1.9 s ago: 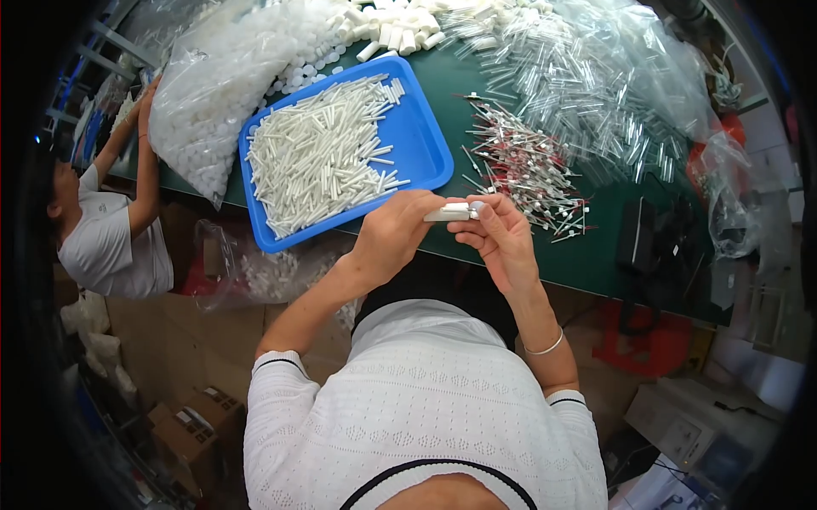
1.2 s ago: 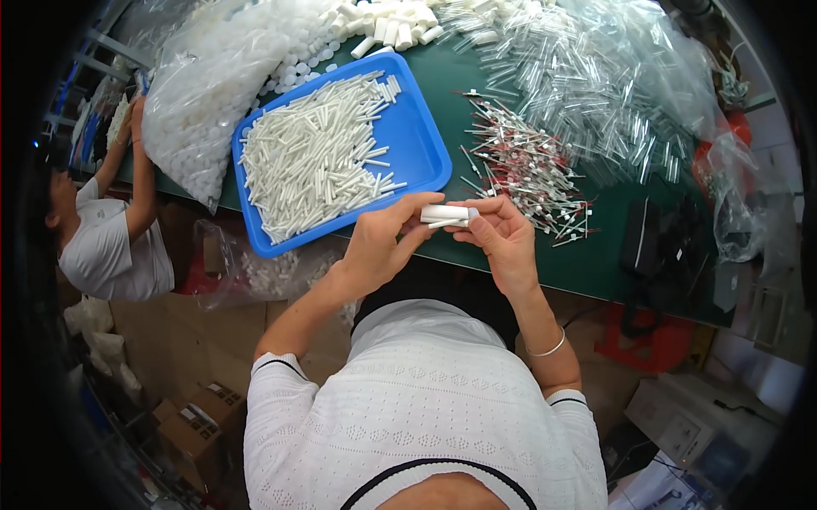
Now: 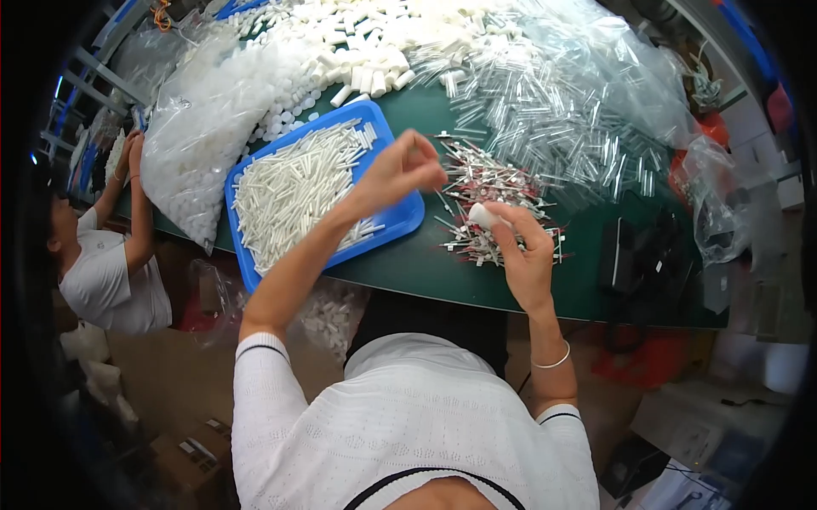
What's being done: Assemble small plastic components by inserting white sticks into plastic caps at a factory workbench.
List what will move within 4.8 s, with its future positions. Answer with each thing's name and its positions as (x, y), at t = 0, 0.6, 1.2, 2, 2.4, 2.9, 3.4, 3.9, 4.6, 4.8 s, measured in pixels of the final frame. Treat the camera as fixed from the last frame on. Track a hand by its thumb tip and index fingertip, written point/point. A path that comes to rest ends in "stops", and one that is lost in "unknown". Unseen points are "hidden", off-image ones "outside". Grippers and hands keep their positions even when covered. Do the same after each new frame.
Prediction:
white cap with red wire: hidden (459, 274) (433, 290) (435, 293) (432, 297) (432, 280) hidden hidden hidden hidden
white cotton roll: (483, 217) (434, 275) (423, 289) (423, 294) (425, 300) (427, 302) hidden hidden hidden hidden
clear plastic tube: hidden (425, 276) (421, 289) (421, 294) (425, 300) (427, 302) hidden hidden hidden hidden
metal pin with red wire: hidden hidden hidden hidden hidden (543, 272) (544, 269) (564, 282) (557, 285) (465, 283)
round white cap: hidden hidden hidden hidden hidden hidden hidden hidden (388, 199) (433, 275)
left hand: (436, 166)/(439, 157) (423, 284)/(433, 266) (427, 292)/(418, 290) (426, 301)/(424, 283) (427, 298)/(431, 315) (417, 273)/(437, 310) (340, 327)/(339, 318) (317, 229)/(325, 230) (383, 208)/(393, 195) (426, 282)/(437, 269)
right hand: (493, 224)/(490, 208) (445, 293)/(447, 256) (438, 298)/(433, 285) (439, 300)/(434, 284) (433, 300)/(428, 285) (427, 318)/(437, 276) (547, 273)/(548, 266) (570, 292)/(572, 282) (557, 287)/(563, 285) (451, 288)/(457, 279)

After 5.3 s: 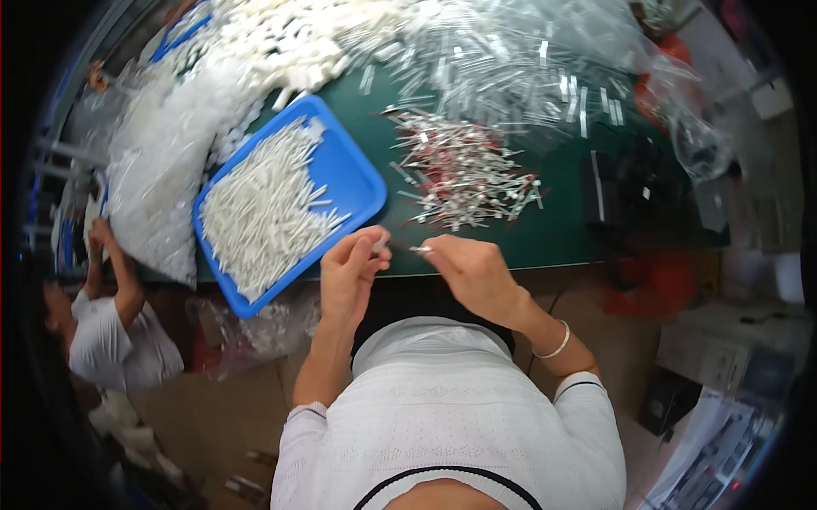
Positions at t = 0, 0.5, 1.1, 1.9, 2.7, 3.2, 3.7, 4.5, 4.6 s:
metal pin with red wire: (419, 249) (398, 263) (399, 269) (382, 271) (396, 217) (382, 238) (407, 213) (391, 214) (391, 217)
round white cap: (379, 245) (377, 245) (376, 252) (393, 268) (427, 202) (403, 229) (434, 204) (411, 208) (411, 211)
thin white stick: hidden hidden hidden hidden (384, 229) (389, 235) (404, 214) (386, 209) (387, 211)
left hand: (365, 240)/(378, 230) (362, 248)/(375, 226) (367, 258)/(374, 234) (390, 280)/(388, 257) (382, 239)/(383, 225) (378, 246)/(377, 237) (354, 172)/(358, 159) (373, 235)/(368, 215) (372, 236)/(369, 218)
right hand: (430, 257)/(433, 254) (415, 269)/(424, 269) (416, 270)/(418, 267) (399, 269)/(389, 264) (434, 202)/(421, 186) (398, 233)/(402, 225) (428, 216)/(425, 197) (420, 207)/(402, 202) (420, 209)/(404, 204)

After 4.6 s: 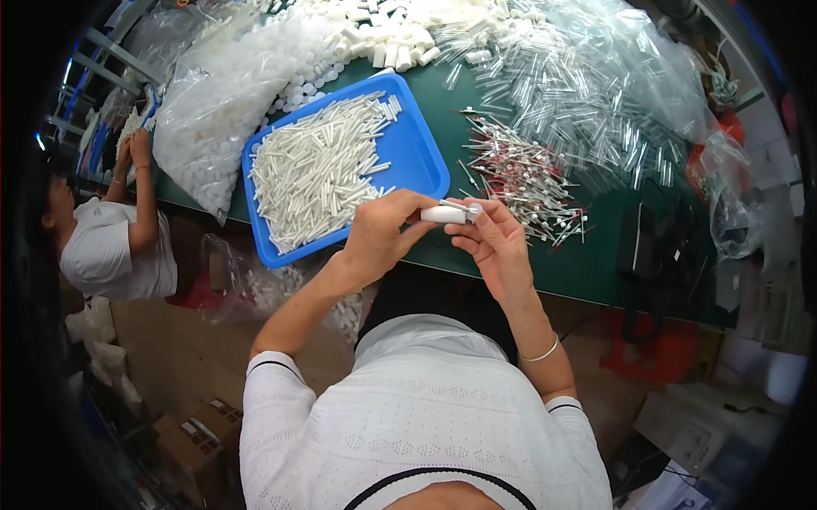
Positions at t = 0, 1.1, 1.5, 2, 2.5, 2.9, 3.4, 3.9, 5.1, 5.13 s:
round white cap: (475, 210) hidden hidden (484, 246) (457, 260) (455, 262) (454, 261) (423, 280) hidden hidden
white cotton roll: (443, 215) (476, 223) (480, 219) (457, 245) (448, 260) (440, 262) (446, 270) (411, 292) hidden hidden
clear plastic tube: (452, 76) (454, 174) (454, 220) (446, 247) (446, 260) (439, 262) (445, 270) (413, 291) hidden hidden
left hand: (429, 224)/(432, 205) (453, 83)/(440, 76) (458, 230)/(474, 210) (446, 256)/(453, 242) (446, 260)/(444, 257) (444, 273)/(439, 256) (447, 264)/(448, 283) (406, 273)/(425, 291) (466, 204)/(472, 209) (456, 201)/(462, 208)
right hand: (485, 211)/(469, 203) (487, 235)/(489, 217) (490, 228)/(489, 208) (477, 259)/(481, 234) (460, 266)/(459, 260) (457, 269)/(454, 253) (453, 268)/(449, 260) (484, 268)/(484, 256) (500, 230)/(500, 224) (499, 230)/(498, 226)

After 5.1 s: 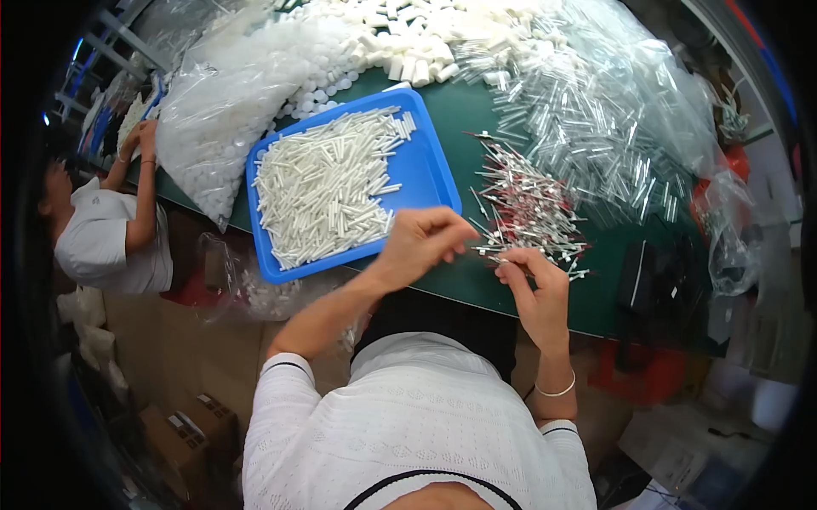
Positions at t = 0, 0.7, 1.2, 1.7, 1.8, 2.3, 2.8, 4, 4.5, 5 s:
metal pin with red wire: (492, 254) (504, 265) (483, 283) (473, 288) (471, 288) (468, 291) (463, 282) (478, 286) (464, 282) (489, 235)
round white cap: hidden (392, 125) (447, 262) (452, 261) (448, 261) (450, 272) (455, 277) (493, 272) (483, 272) (515, 236)
thin white stick: hidden hidden hidden hidden hidden hidden hidden hidden (407, 138) (442, 227)
left hand: (466, 231)/(471, 238) (390, 135)/(391, 124) (440, 265)/(449, 252) (440, 263)/(455, 243) (435, 262)/(451, 245) (441, 274)/(453, 246) (452, 288)/(458, 267) (399, 93)/(397, 90) (393, 132)/(394, 129) (438, 242)/(445, 228)
right hand: (507, 264)/(506, 260) (507, 270)/(504, 276) (482, 286)/(488, 290) (476, 292)/(480, 294) (473, 293)/(479, 295) (473, 295)/(481, 299) (466, 285)/(470, 281) (493, 270)/(488, 262) (482, 272)/(475, 260) (517, 240)/(512, 219)

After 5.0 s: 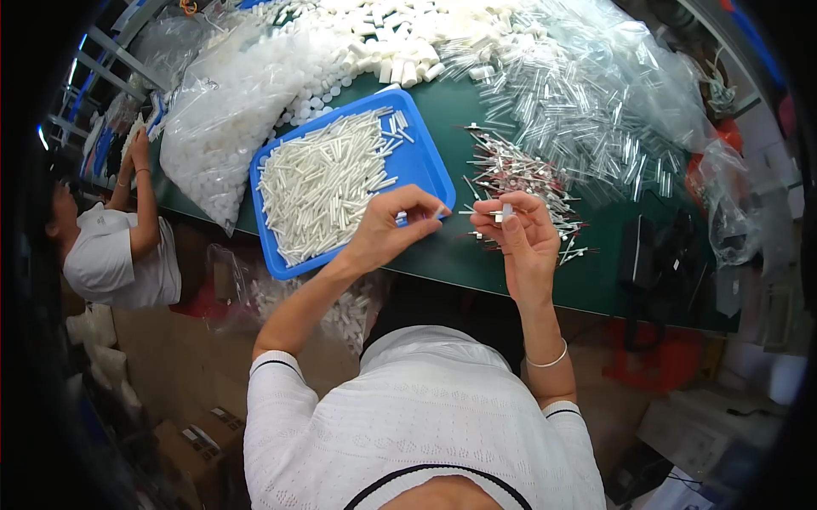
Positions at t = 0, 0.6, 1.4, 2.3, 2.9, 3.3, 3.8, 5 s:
metal pin with red wire: (483, 213) (462, 232) (501, 210) hidden hidden hidden hidden hidden
round white cap: (507, 212) (480, 229) (514, 218) (497, 226) (490, 231) (511, 237) (536, 246) (474, 287)
thin white stick: (439, 212) (446, 233) (490, 204) (473, 221) hidden hidden hidden hidden
white cotton roll: hidden hidden hidden (468, 230) (468, 226) (500, 225) (511, 237) (454, 288)
clear plastic tube: hidden hidden hidden hidden hidden (495, 124) (483, 234) (452, 287)
left hand: (436, 226)/(442, 213) (437, 240)/(444, 228) (424, 81)/(405, 75) (445, 236)/(459, 218) (459, 235)/(463, 214) (496, 128)/(497, 121) (485, 240)/(502, 226) (464, 295)/(459, 285)
right hand: (509, 215)/(503, 196) (480, 231)/(477, 216) (510, 229)/(510, 202) (507, 229)/(493, 215) (485, 237)/(489, 218) (506, 235)/(510, 218) (515, 246)/(517, 229) (479, 292)/(477, 279)

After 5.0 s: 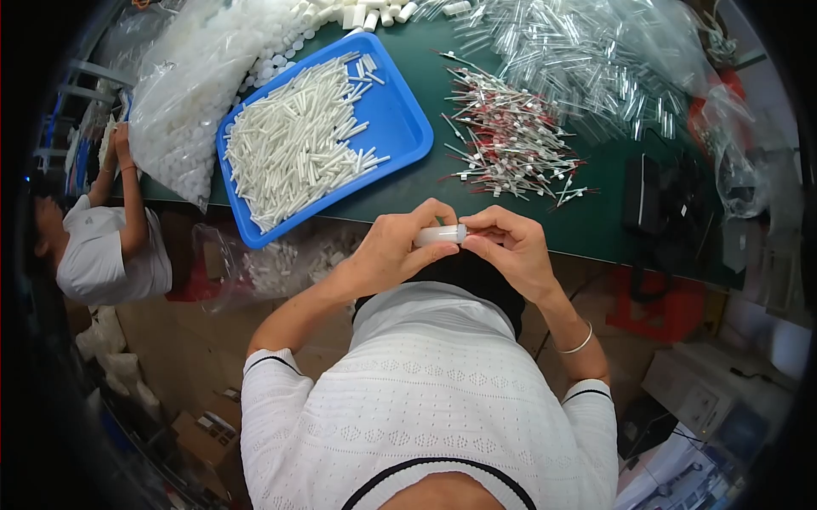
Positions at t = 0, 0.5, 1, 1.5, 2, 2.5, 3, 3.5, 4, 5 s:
metal pin with red wire: hidden hidden hidden (573, 189) (596, 181) (548, 176) (450, 190) (453, 213) (453, 215) (473, 222)
round white cap: hidden hidden hidden hidden hidden (312, 50) (430, 185) (426, 186) (429, 195) (478, 203)
left hand: (451, 244)/(444, 232) (451, 252)/(440, 238) (439, 209)/(446, 259) (348, 273)/(341, 255) (283, 74)/(284, 74) (313, 55)/(305, 56) (416, 181)/(424, 179) (413, 185)/(426, 175) (416, 198)/(427, 181) (414, 148)/(420, 142)
right hand: (468, 239)/(464, 225) (459, 244)/(456, 230) (460, 253)/(468, 218) (578, 204)/(577, 192) (602, 184)/(603, 181) (550, 178)/(543, 182) (450, 194)/(451, 200) (460, 217)/(471, 220) (459, 219)/(470, 222) (479, 202)/(475, 198)

